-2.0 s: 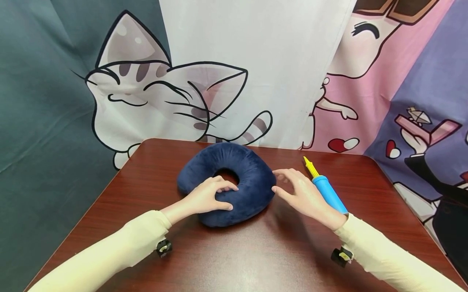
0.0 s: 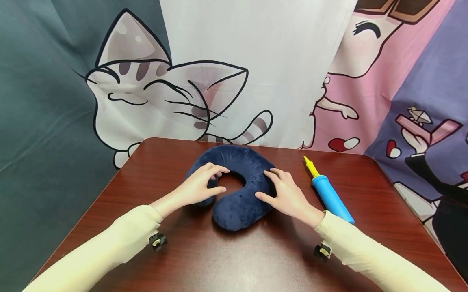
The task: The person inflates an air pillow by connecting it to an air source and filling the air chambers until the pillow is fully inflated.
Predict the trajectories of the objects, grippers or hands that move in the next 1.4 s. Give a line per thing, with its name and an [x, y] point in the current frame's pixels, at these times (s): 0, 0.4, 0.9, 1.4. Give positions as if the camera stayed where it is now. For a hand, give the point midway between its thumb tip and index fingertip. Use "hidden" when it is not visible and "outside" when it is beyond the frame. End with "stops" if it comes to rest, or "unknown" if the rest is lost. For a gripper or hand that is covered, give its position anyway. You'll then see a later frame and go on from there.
left hand: [227, 182] [222, 180] [219, 179] [215, 175]
right hand: [260, 184] [261, 182] [262, 177] [262, 172]

